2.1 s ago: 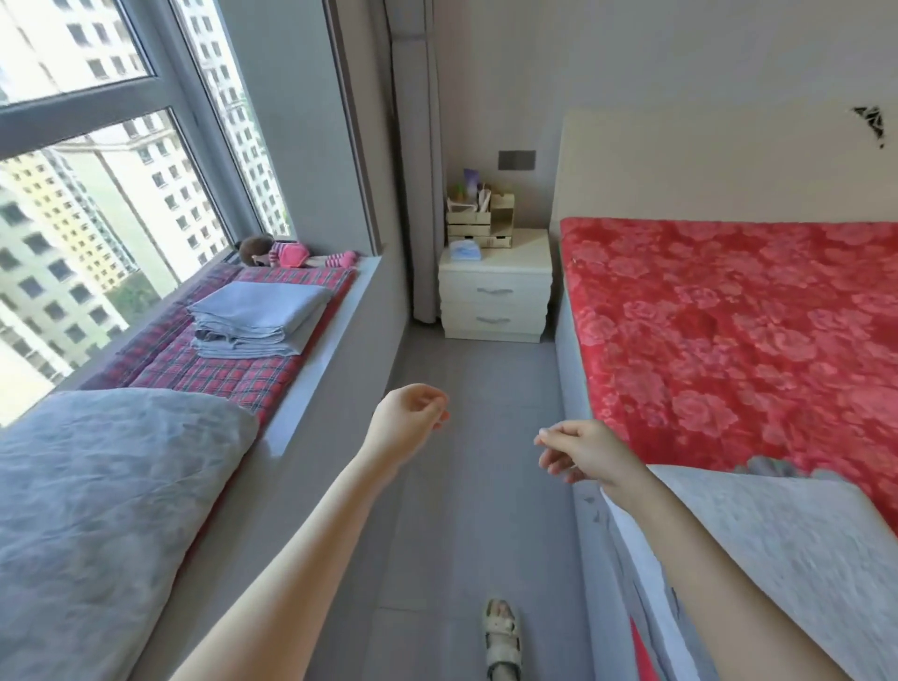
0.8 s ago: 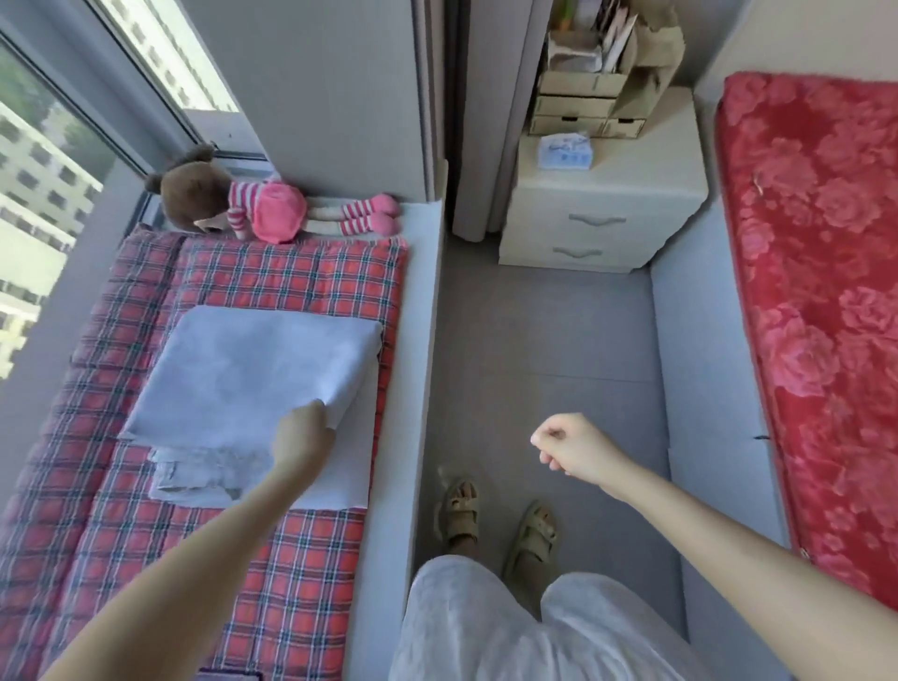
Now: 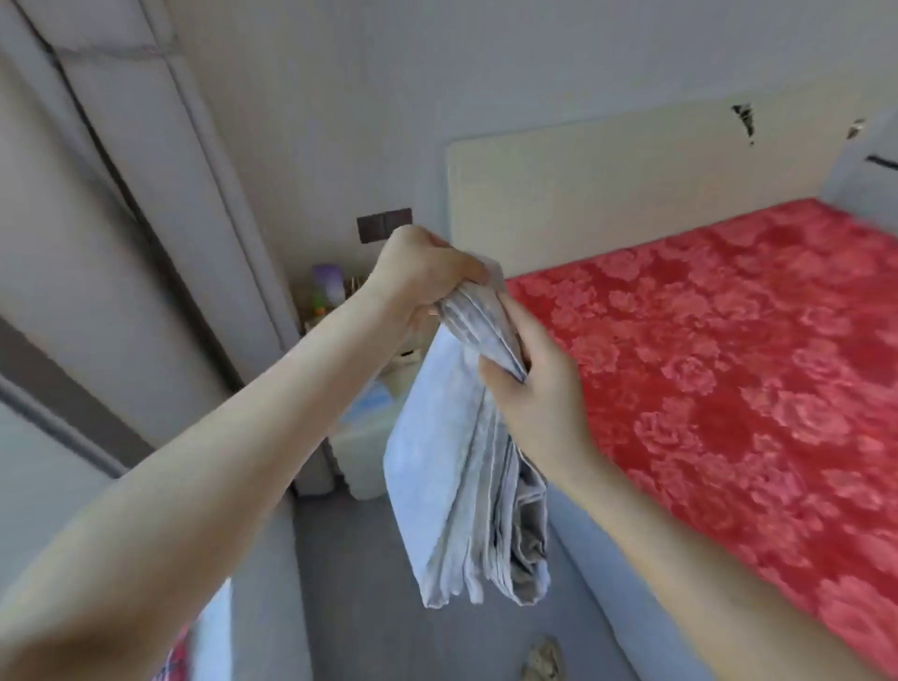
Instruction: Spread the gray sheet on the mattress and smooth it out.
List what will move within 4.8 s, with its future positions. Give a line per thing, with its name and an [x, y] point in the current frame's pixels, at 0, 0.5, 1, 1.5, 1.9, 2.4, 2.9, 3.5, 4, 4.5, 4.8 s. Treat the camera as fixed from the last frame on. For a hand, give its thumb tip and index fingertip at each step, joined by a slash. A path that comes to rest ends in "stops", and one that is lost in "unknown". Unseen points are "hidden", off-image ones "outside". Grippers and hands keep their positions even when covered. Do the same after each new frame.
gray patterned bed sheet: [466, 456] [728, 243] [762, 255] [848, 203] outside outside outside [862, 155] [836, 278] [849, 307] [835, 332]
left hand: [488, 282]/[473, 284] [721, 228]/[705, 223] [706, 237]/[682, 237] outside outside outside outside outside [830, 284]/[821, 288] outside/[896, 316] [802, 344]/[793, 331]
right hand: [485, 356]/[496, 281] [776, 191]/[770, 172] outside outside outside outside outside outside outside outside outside

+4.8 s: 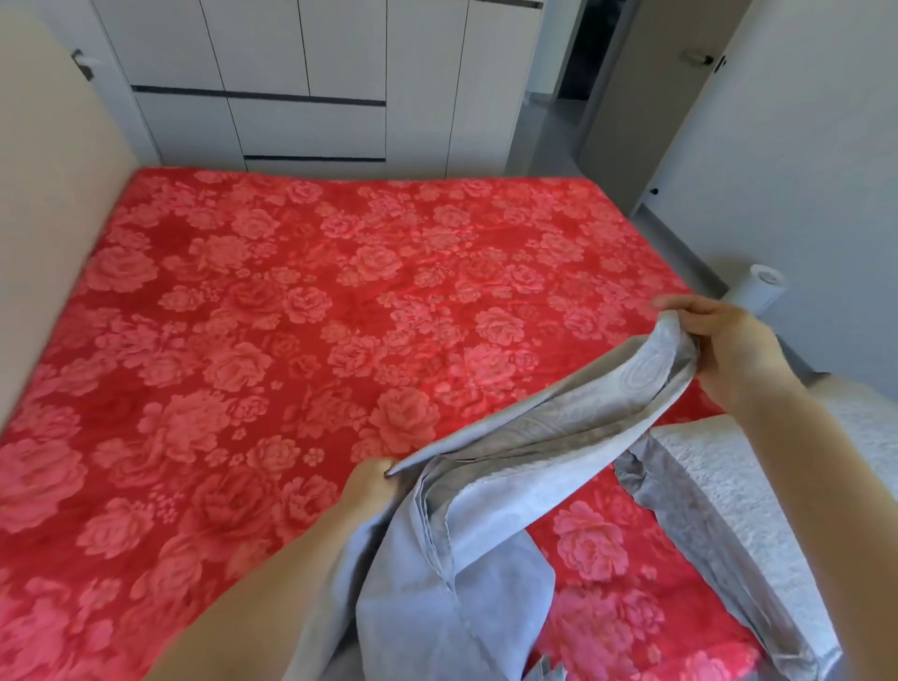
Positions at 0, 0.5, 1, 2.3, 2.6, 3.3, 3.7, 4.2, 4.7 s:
gray patterned bed sheet: [470, 527] [433, 547] [476, 482] [428, 444] [410, 360] [391, 459] [387, 481] [449, 520] [431, 505]
left hand: [401, 470]/[391, 486] [425, 383]/[408, 390] [329, 560]/[304, 574] unknown
right hand: [674, 311]/[649, 313] [476, 388]/[480, 405] [553, 176]/[586, 183] [627, 265]/[642, 260] [563, 205]/[565, 208] [372, 587]/[421, 557] [403, 623]/[413, 573] [651, 435]/[647, 425] [463, 673]/[474, 639]

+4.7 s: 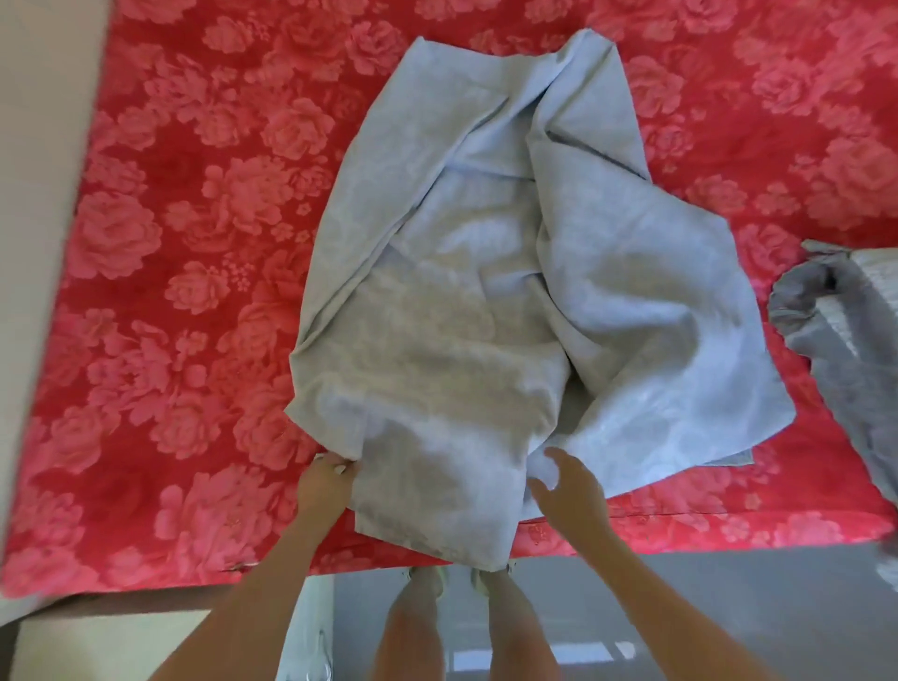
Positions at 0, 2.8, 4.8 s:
gray patterned bed sheet: [512, 309] [451, 64] [483, 216]
right hand: [527, 476]/[543, 448] outside [545, 41]/[554, 32]

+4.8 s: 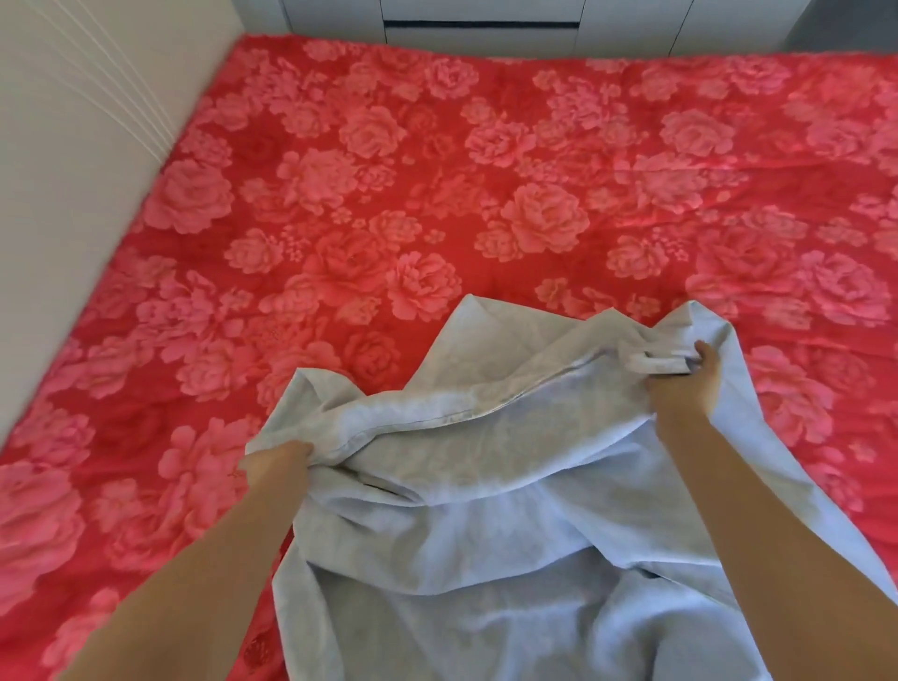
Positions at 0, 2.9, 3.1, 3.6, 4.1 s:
gray patterned bed sheet: [533, 513] [536, 646] [536, 646] [559, 670] outside
left hand: [310, 435]/[269, 449] outside outside outside outside
right hand: [652, 359]/[667, 349] outside outside outside outside

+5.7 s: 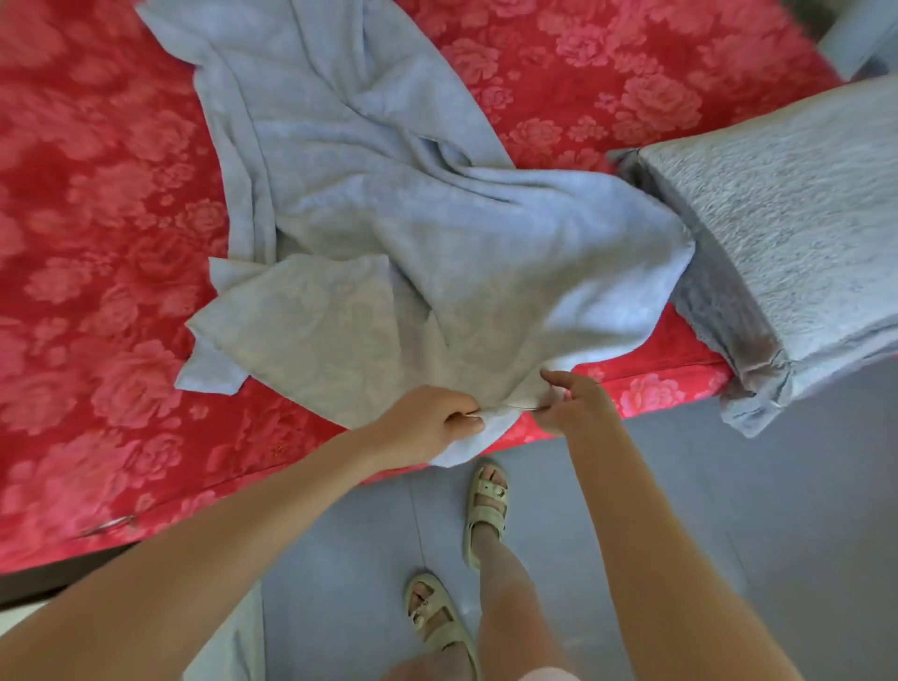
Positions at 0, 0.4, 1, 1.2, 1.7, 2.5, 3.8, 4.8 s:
gray patterned bed sheet: [414, 246] [442, 287] [466, 236] [453, 227] [441, 233] [671, 275] [60, 268] [58, 411]
left hand: [480, 415]/[455, 431] [716, 635]/[673, 664] outside/[894, 312] [890, 346]/[762, 382] [706, 397]/[755, 431] unknown
right hand: [529, 381]/[530, 376] [848, 456]/[893, 429] outside/[861, 521] outside/[737, 596] [751, 386]/[734, 388] outside unknown

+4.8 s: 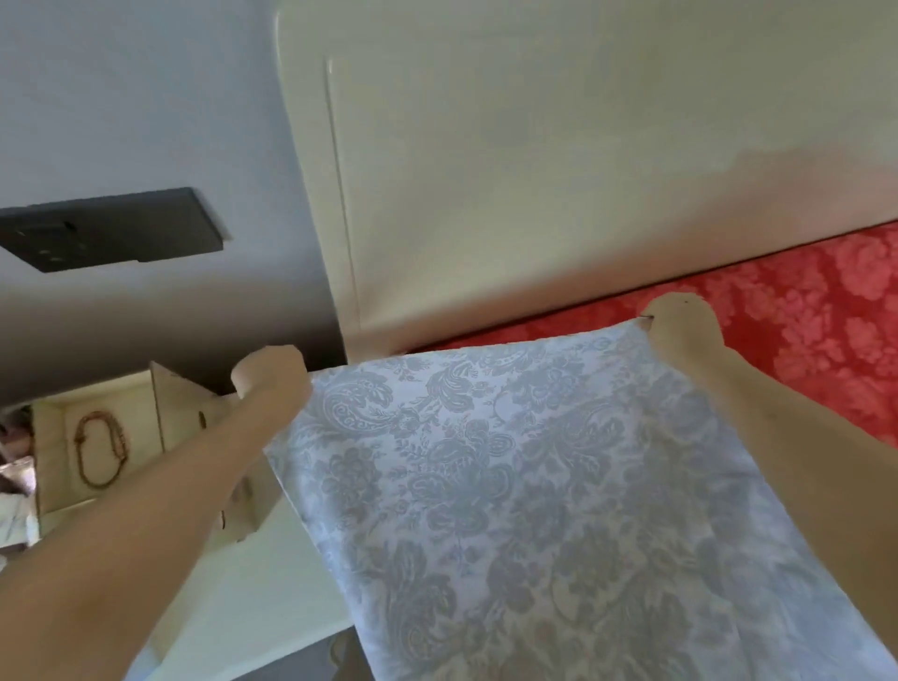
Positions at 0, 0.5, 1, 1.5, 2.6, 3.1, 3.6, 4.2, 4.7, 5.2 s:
gray patterned bed sheet: [561, 506] [496, 466] outside stops
left hand: [282, 387]/[287, 398] [266, 357]/[262, 372] [414, 402]/[419, 402] outside unknown
right hand: [651, 317]/[652, 319] [561, 285]/[577, 281] [598, 424]/[587, 406] outside unknown

